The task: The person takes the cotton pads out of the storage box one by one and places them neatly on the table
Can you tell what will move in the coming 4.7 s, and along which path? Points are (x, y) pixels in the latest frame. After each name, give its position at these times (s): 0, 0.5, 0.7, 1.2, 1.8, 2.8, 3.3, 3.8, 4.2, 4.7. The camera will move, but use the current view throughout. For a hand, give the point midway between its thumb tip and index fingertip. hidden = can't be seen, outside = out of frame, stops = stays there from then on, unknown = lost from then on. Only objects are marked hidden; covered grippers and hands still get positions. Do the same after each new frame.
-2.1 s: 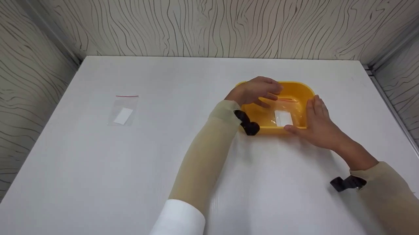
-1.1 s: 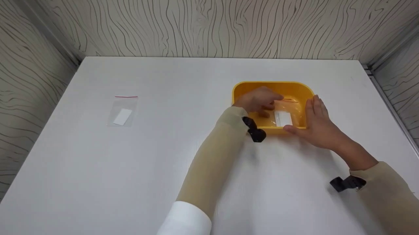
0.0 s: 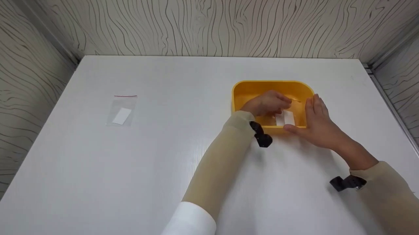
white cotton pad in clear zip bag: (288, 114) (290, 117) (290, 116) (290, 113) (288, 109) (286, 102) (281, 98) (275, 96) (272, 93) (264, 91)
left hand: (296, 110) (298, 115) (298, 116) (297, 116) (293, 111) (289, 103) (285, 100) (279, 98) (276, 96) (269, 94)

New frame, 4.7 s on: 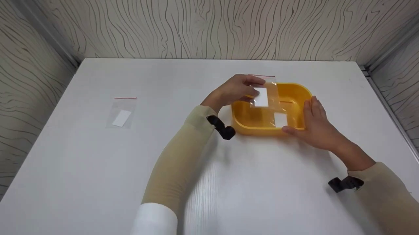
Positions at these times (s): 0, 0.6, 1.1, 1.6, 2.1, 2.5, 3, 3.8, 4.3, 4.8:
white cotton pad in clear zip bag: (263, 93) (251, 91) (241, 90) (231, 90) (221, 91) (209, 92) (199, 93) (183, 99) (174, 101) (166, 102)
left hand: (267, 96) (255, 94) (244, 92) (234, 93) (224, 94) (213, 95) (202, 96) (185, 102) (176, 103) (168, 105)

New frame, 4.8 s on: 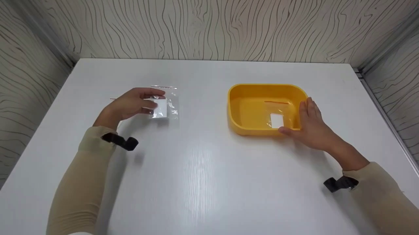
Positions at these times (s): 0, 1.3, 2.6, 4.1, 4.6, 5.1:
white cotton pad in clear zip bag: (164, 103) (148, 114) stops
left hand: (166, 106) (152, 116) (149, 109) (159, 99) (163, 99) (166, 99)

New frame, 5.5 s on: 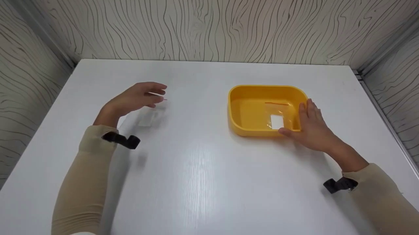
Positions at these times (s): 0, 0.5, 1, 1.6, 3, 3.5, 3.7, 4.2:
left hand: (170, 100) (179, 98) (186, 98) (192, 97) (222, 93) (235, 92) (240, 93) (254, 91)

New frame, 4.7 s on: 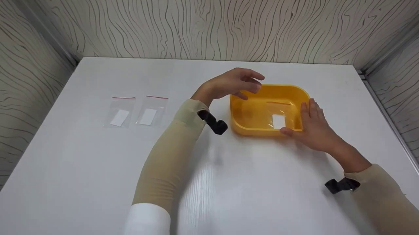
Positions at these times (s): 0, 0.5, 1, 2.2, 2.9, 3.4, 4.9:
white cotton pad in clear zip bag: (279, 116) (279, 116) (279, 116) (279, 117) (285, 118) (288, 118) (290, 119)
left hand: (267, 90) (278, 96) (283, 100) (280, 112) (287, 112) (289, 112) (295, 119)

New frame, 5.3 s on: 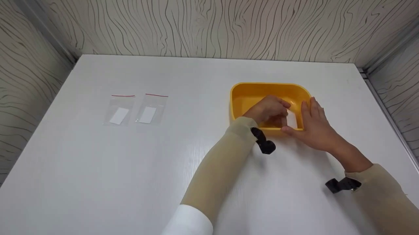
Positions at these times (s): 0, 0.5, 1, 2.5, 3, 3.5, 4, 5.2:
white cotton pad in clear zip bag: (291, 117) (290, 114) (288, 111) (283, 106) (282, 105) (278, 104) (272, 103) (251, 99)
left hand: (294, 117) (292, 116) (291, 112) (285, 105) (284, 104) (280, 103) (274, 102) (254, 98)

